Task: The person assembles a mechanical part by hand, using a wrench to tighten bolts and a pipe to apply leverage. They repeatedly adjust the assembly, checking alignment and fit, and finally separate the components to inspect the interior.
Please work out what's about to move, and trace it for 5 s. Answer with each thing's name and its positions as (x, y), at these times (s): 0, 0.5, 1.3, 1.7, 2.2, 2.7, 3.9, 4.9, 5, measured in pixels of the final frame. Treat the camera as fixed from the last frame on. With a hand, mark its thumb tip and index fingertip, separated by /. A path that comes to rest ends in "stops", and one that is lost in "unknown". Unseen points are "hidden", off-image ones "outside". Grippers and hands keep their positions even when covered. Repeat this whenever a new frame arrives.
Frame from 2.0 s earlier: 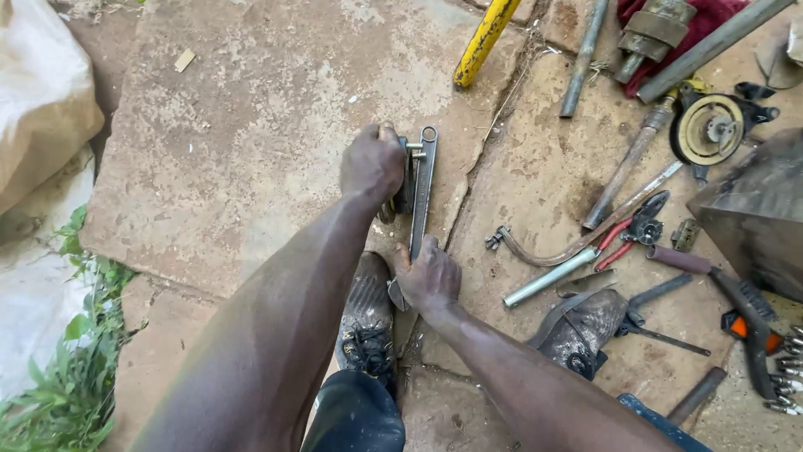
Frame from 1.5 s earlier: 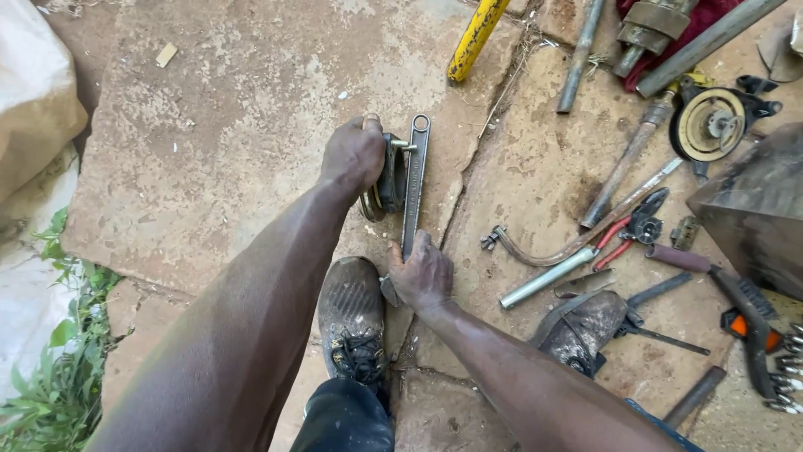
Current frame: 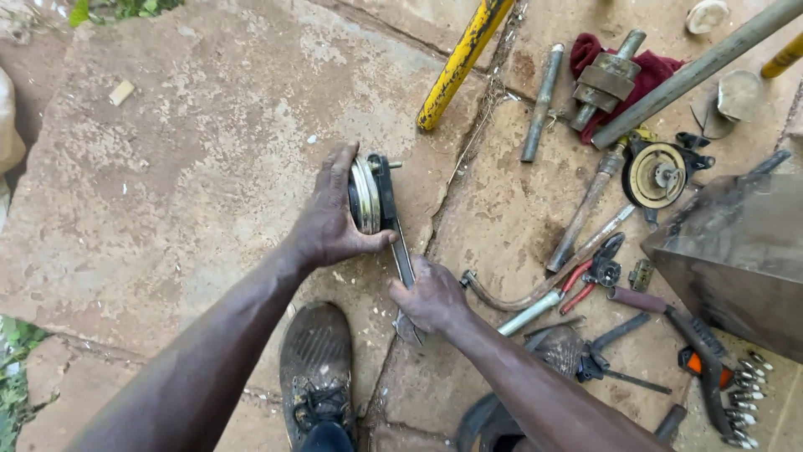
round metal pulley assembly with black flange and bolts: (371, 195) (349, 249) (316, 245) (314, 248) (311, 224) (297, 208) (381, 324) outside outside
adjustable wrench: (400, 254) (392, 324) (371, 321) (362, 318) (353, 284) (347, 219) outside stops
left hand: (399, 245)/(357, 143) (389, 289)/(325, 194) (316, 243)/(302, 233) (291, 238)/(278, 221) (278, 189)/(288, 212) (271, 167)/(281, 188) (352, 315)/(357, 274) unknown
right hand: (394, 286)/(413, 288) (393, 357)/(411, 353) (374, 350)/(390, 341) (352, 338)/(376, 331) (351, 313)/(375, 304) (371, 257)/(394, 243) (387, 355)/(412, 255) outside unknown

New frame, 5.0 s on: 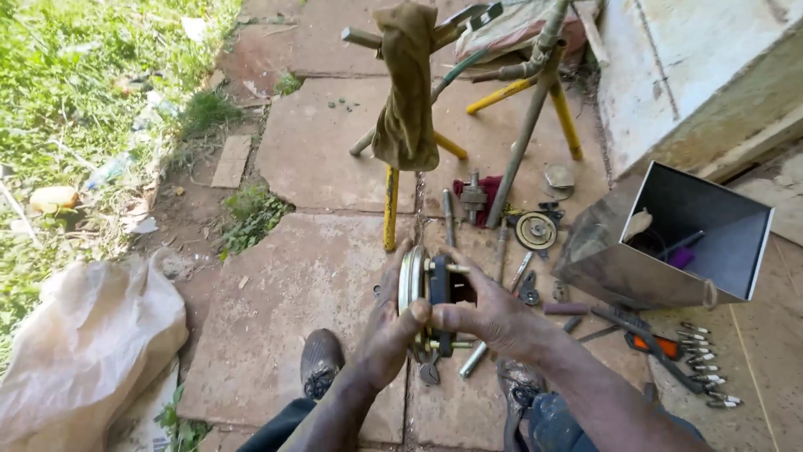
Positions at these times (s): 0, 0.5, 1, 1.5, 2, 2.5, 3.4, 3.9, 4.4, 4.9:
round metal pulley assembly with black flange and bolts: (424, 299) (437, 306) (436, 290) (426, 310) (436, 304) (430, 319) (433, 325) (447, 309) (440, 302) (426, 316)
left hand: (426, 309)/(413, 240) (376, 255)/(408, 274) (434, 358)/(392, 225) (382, 258)/(427, 279) (446, 383)/(413, 242) (373, 269)/(431, 309) (376, 277)/(442, 314) (460, 386)/(423, 244) (449, 359)/(404, 234) (389, 267)/(424, 281)
right hand: (440, 319)/(437, 261) (461, 306)/(434, 244) (467, 296)/(435, 275) (439, 335)/(432, 247) (473, 295)/(434, 290) (442, 328)/(432, 249) (451, 337)/(432, 260) (474, 290)/(445, 290) (463, 295)/(433, 281) (431, 350)/(422, 266)

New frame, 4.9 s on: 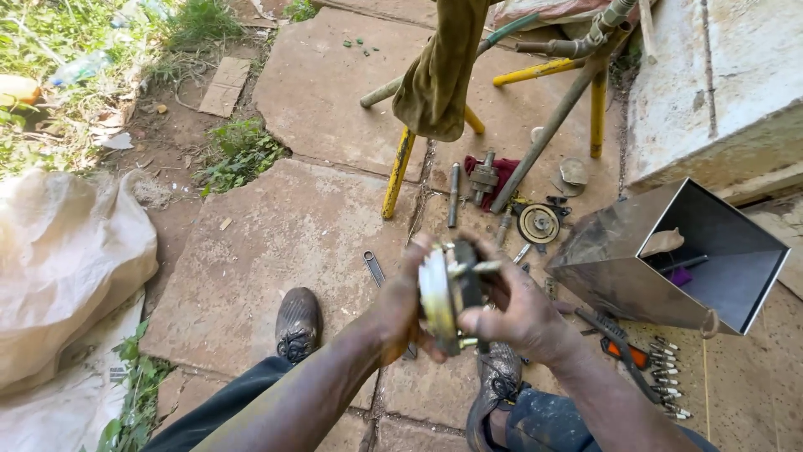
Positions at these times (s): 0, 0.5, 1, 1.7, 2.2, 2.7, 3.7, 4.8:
round metal pulley assembly with black flange and bolts: (450, 295) (466, 292) (445, 301) (462, 292) (479, 289) (460, 291) (449, 294) (471, 313)
left hand: (420, 240)/(449, 259) (476, 368)/(437, 227) (405, 246)/(450, 273) (464, 297)/(433, 237) (482, 373)/(452, 220) (458, 298)/(435, 221) (415, 241)/(433, 277) (423, 262)/(426, 255)
right hand: (454, 332)/(451, 243) (482, 289)/(471, 237) (449, 330)/(451, 235) (480, 297)/(466, 244) (508, 275)/(466, 259) (487, 312)/(468, 238) (483, 293)/(458, 242) (498, 308)/(464, 267)

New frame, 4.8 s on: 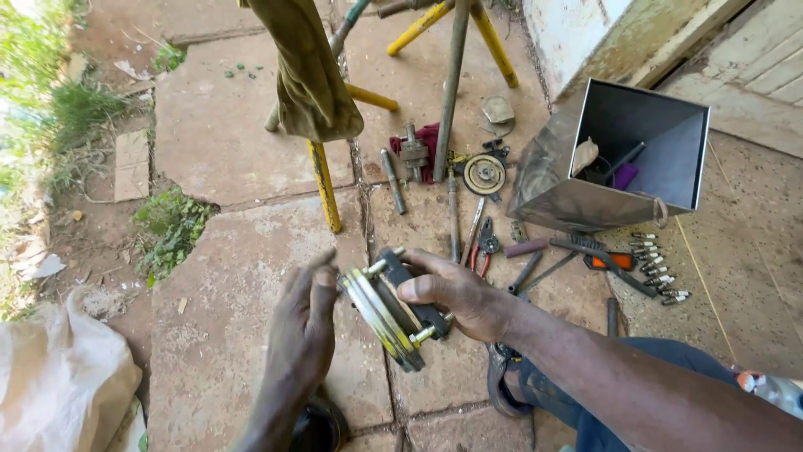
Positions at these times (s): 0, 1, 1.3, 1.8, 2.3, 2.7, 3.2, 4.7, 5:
round metal pulley assembly with black flange and bolts: (395, 308) (400, 261) (408, 240) (391, 294) (364, 294) (348, 291) (360, 295) (365, 288) (355, 291)
left hand: (325, 281)/(339, 268) (328, 278)/(381, 310) (375, 309)/(331, 260) (416, 369)/(355, 238) (367, 333)/(328, 224) (331, 309)/(331, 233) (326, 297)/(347, 250) (386, 339)/(344, 217) (359, 333)/(326, 210)
right hand: (410, 295)/(380, 264) (446, 226)/(390, 224) (452, 210)/(409, 207) (415, 250)/(377, 261) (415, 238)/(393, 282) (399, 261)/(391, 263) (399, 256)/(402, 263) (386, 261)/(350, 249) (377, 308)/(389, 200)

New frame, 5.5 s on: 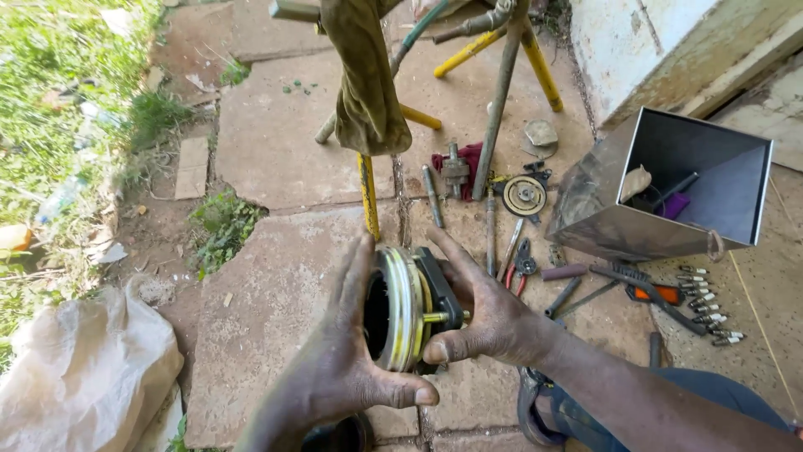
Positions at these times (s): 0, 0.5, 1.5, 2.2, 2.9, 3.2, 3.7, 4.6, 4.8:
round metal pulley assembly with black flange and bolts: (408, 309) (386, 279) (395, 298) (410, 305) (420, 307) (425, 321) (423, 312) (462, 315) (453, 345)
left hand: (432, 401)/(371, 238) (407, 325)/(351, 219) (405, 340)/(379, 237) (422, 360)/(394, 241) (351, 269)/(374, 287) (429, 362)/(410, 246) (375, 278)/(396, 258) (418, 296)/(429, 253) (445, 333)/(431, 295)
right hand: (440, 360)/(429, 226) (449, 315)/(437, 280) (444, 267)/(436, 258) (474, 262)/(402, 276) (442, 319)/(424, 253) (445, 318)/(422, 292) (447, 322)/(419, 270) (484, 313)/(439, 286) (477, 331)/(441, 307)

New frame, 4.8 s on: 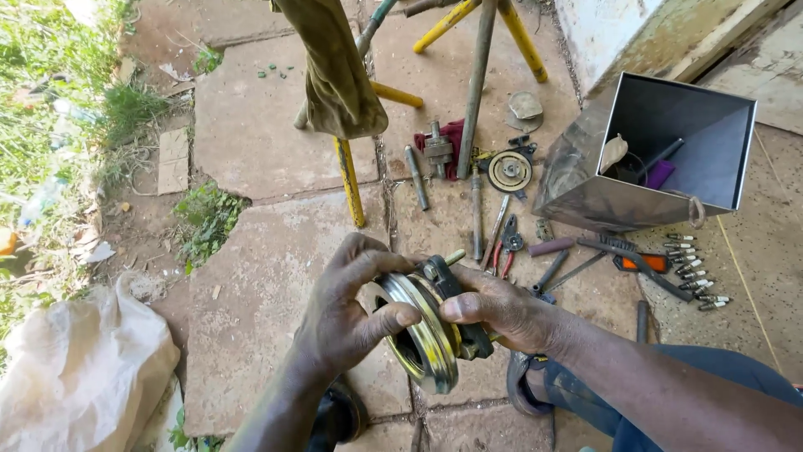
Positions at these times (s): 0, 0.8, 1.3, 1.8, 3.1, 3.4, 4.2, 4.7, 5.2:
round metal pulley assembly with black flange and bolts: (430, 324) (448, 282) (439, 265) (436, 298) (442, 228) (426, 299) (424, 309) (422, 309) (421, 282)
left hand: (415, 313)/(404, 275) (406, 272)/(413, 222) (382, 265)/(426, 283) (426, 285)/(426, 232) (366, 251)/(371, 274) (424, 302)/(417, 237) (390, 267)/(398, 256) (389, 266)/(398, 261) (352, 250)/(405, 269)
right hand: (454, 308)/(422, 286) (456, 270)/(424, 251) (458, 258)/(420, 235) (448, 281)/(425, 267) (474, 210)/(437, 206) (436, 282)/(423, 265) (436, 292)/(420, 270) (426, 292)/(408, 266) (444, 269)/(420, 232)

